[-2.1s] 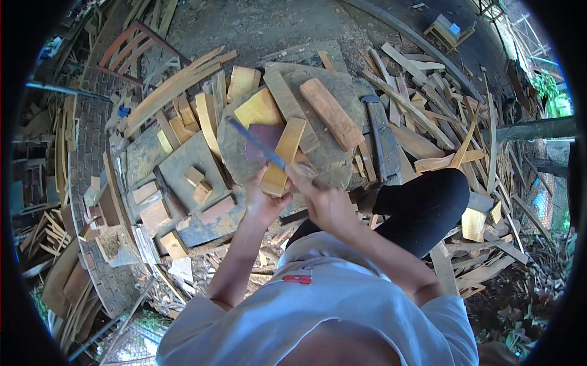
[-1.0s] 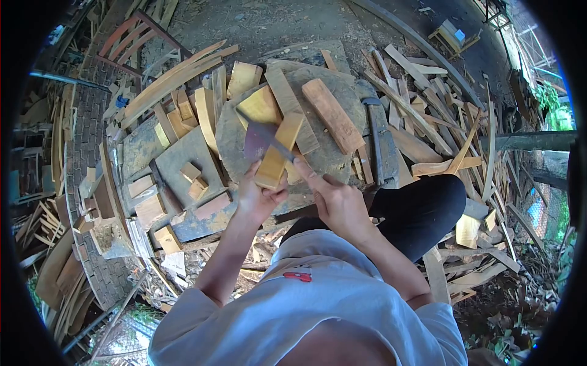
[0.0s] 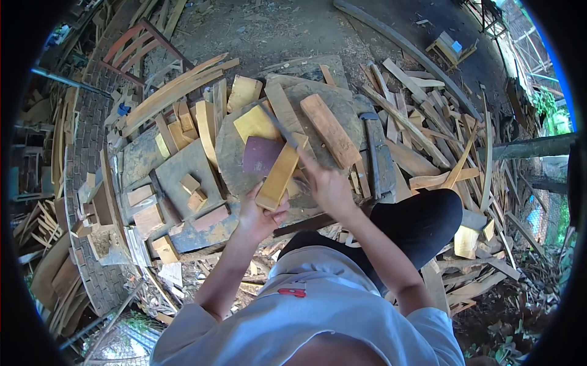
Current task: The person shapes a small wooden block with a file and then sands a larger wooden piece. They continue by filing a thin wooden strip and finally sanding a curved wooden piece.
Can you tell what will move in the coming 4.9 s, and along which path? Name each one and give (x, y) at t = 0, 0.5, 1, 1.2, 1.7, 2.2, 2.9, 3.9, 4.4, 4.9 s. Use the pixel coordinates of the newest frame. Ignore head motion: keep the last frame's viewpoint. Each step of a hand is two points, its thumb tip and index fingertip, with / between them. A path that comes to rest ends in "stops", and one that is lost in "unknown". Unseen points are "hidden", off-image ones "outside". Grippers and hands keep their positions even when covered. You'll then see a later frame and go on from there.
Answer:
long metal file: (282, 129) (298, 121) (316, 112) (291, 117) (282, 121) (311, 129) (295, 127) (278, 116) (274, 126) (241, 159)
left hand: (263, 181)/(281, 182) (263, 184)/(282, 183) (270, 191)/(288, 185) (271, 191)/(287, 178) (271, 179)/(283, 180) (269, 181)/(279, 181) (274, 187)/(279, 176) (265, 181)/(273, 180) stops
right hand: (312, 178)/(300, 151) (320, 164)/(315, 142) (334, 154)/(332, 132) (321, 162)/(314, 140) (315, 173)/(299, 145) (330, 157)/(327, 136) (320, 169)/(318, 148) (313, 174)/(301, 142) (304, 174)/(293, 141) (298, 188)/(281, 165)

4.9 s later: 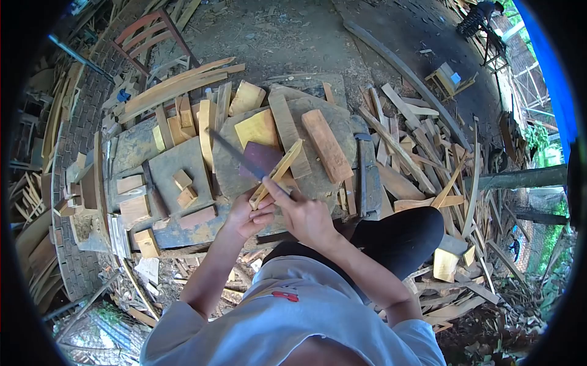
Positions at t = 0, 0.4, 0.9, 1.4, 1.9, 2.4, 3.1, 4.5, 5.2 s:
small narrow yellow wooden block: (277, 173) (278, 173) (287, 179) (285, 181) (283, 169) (279, 180) (275, 185) (259, 182) (279, 163)
long metal file: (242, 160) (254, 150) (295, 131) (283, 142) (240, 148) (275, 147) (307, 157) (306, 168) (305, 108)
left hand: (263, 188)/(272, 184) (266, 190)/(276, 181) (274, 190)/(287, 189) (262, 181)/(281, 190) (252, 173)/(267, 179) (254, 184)/(273, 189) (248, 191)/(267, 192) (216, 176)/(248, 168) (282, 282)/(274, 286)
right hand: (293, 195)/(280, 171) (300, 189)/(287, 163) (313, 164)/(308, 148) (310, 186)/(303, 160) (284, 204)/(269, 178) (303, 191)/(296, 168) (319, 174)/(310, 171) (298, 199)/(297, 201) (331, 146)/(330, 134)

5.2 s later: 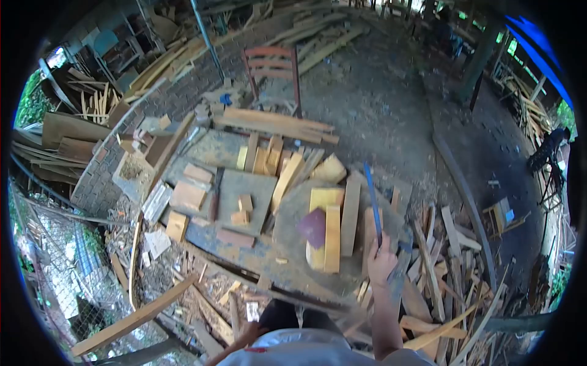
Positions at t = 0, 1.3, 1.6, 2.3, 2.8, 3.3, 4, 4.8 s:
small narrow yellow wooden block: (332, 239) (332, 239) (332, 239) (332, 239) (332, 239) (332, 239) (334, 220) (280, 227)
long metal file: (373, 203) (365, 202) (425, 235) (396, 267) hidden hidden hidden hidden
purple sandpaper: (313, 227) (313, 227) (313, 227) (313, 227) (313, 227) (313, 227) (311, 223) (284, 187)
pointed curved wooden piece: (287, 179) (287, 179) (287, 179) (287, 179) (296, 165) (257, 167) (229, 235) (214, 234)
broad curved yellow wooden slab: (324, 203) (324, 203) (324, 203) (324, 203) (324, 203) (324, 203) (325, 201) (284, 175)
left hand: (269, 329)/(259, 329) (315, 291)/(317, 279) (291, 281)/(295, 276) (277, 208)/(280, 203) (299, 176)/(289, 160) (260, 171)/(249, 162) (229, 239)/(216, 226) (218, 241)/(202, 232)
right hand: (378, 241)/(381, 232) (373, 229)/(378, 220) (418, 253)/(415, 250) (394, 275)/(398, 272) (364, 251)/(371, 236) (305, 254)/(309, 231) (311, 239)/(308, 214) (275, 199)/(283, 174)

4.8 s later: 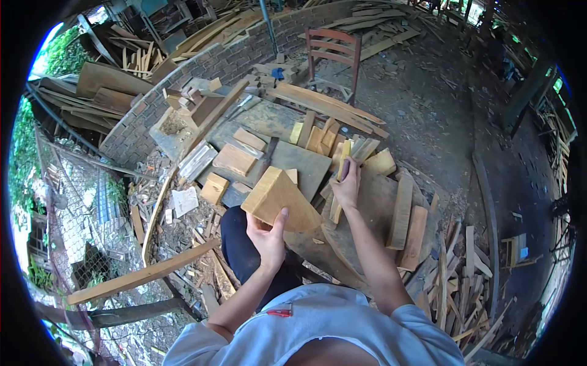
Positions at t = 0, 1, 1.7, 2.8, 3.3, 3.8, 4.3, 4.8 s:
small narrow yellow wooden block: (338, 207) (352, 168) stops
purple sandpaper: (345, 169) (338, 155) (369, 216) (363, 214) (379, 199) (380, 218) stops
pointed curved wooden piece: (280, 201) (313, 226) (337, 241) (340, 235) (339, 232) (343, 229) (341, 225) (347, 227)
broad curved yellow wooden slab: (344, 157) (309, 183) stops
left hand: (284, 210)/(267, 198) (306, 224)/(296, 216) (328, 234)/(327, 227) (335, 251)/(335, 245) (328, 241)/(327, 233) (332, 240)/(332, 252) (329, 237)/(328, 252) (336, 265)/(327, 269)
right hand: (335, 179)/(348, 156) (342, 168)/(342, 153) (367, 223)/(375, 210) (365, 222)/(367, 210) (378, 209)/(387, 198) (410, 291)/(418, 288) (392, 287)/(397, 286) (393, 279)/(398, 279)

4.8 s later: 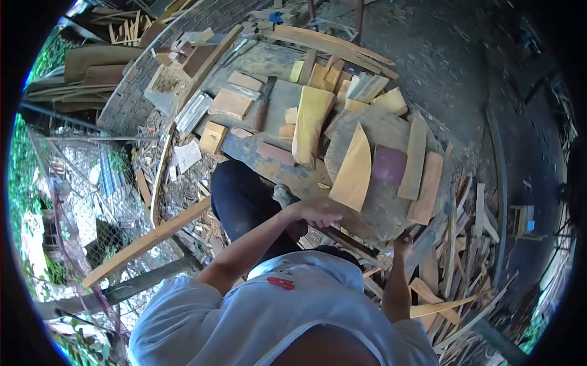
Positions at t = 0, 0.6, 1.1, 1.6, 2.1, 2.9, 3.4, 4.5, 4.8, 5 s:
pointed curved wooden piece: (353, 171) (353, 171) (353, 171) (355, 170) (356, 170) (355, 167) (351, 164) (350, 158) (353, 157) (353, 171)
wide chisel with wooden handle: (264, 104) (268, 102) (331, 119) (389, 176) (388, 183) (366, 199) (356, 158) (342, 145) (354, 171) (339, 135)
left hand: (342, 214)/(333, 218) (273, 120)/(264, 122) (331, 162)/(319, 159) (344, 198)/(335, 177) (364, 198)/(354, 172) (343, 203)/(333, 175) (354, 196)/(339, 166) stops
right hand: (402, 231)/(408, 232) (412, 262)/(419, 257) (412, 151)/(418, 136) (387, 181)/(394, 170) (391, 193)/(391, 177) (367, 215)/(366, 195) (361, 171)/(356, 154) (348, 165)/(342, 142) (358, 187)/(352, 164) (345, 153)/(338, 131)

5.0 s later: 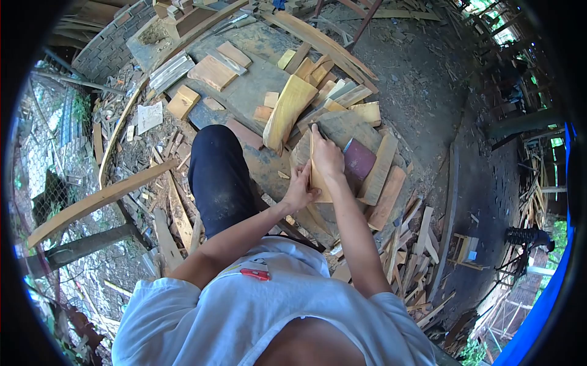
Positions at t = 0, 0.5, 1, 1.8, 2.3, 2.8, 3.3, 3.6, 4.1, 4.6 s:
wide chisel with wooden handle: (316, 130) (325, 156) (326, 193) (324, 156) (337, 184) (339, 192) (327, 147) (335, 190) (339, 201) (340, 175)
left hand: (316, 191)/(309, 158) (318, 192)/(309, 159) (314, 194)/(310, 160) (313, 198)/(313, 163) (313, 174)/(311, 147) (316, 167)/(309, 142) stops
right hand: (318, 148)/(317, 126) (327, 171)/(325, 150) (326, 209)/(324, 187) (324, 173)/(322, 151) (337, 202)/(336, 177) (340, 209)/(337, 188) (329, 165)/(326, 143) (335, 205)/(331, 182) (340, 220)/(336, 195) (341, 193)/(338, 168)

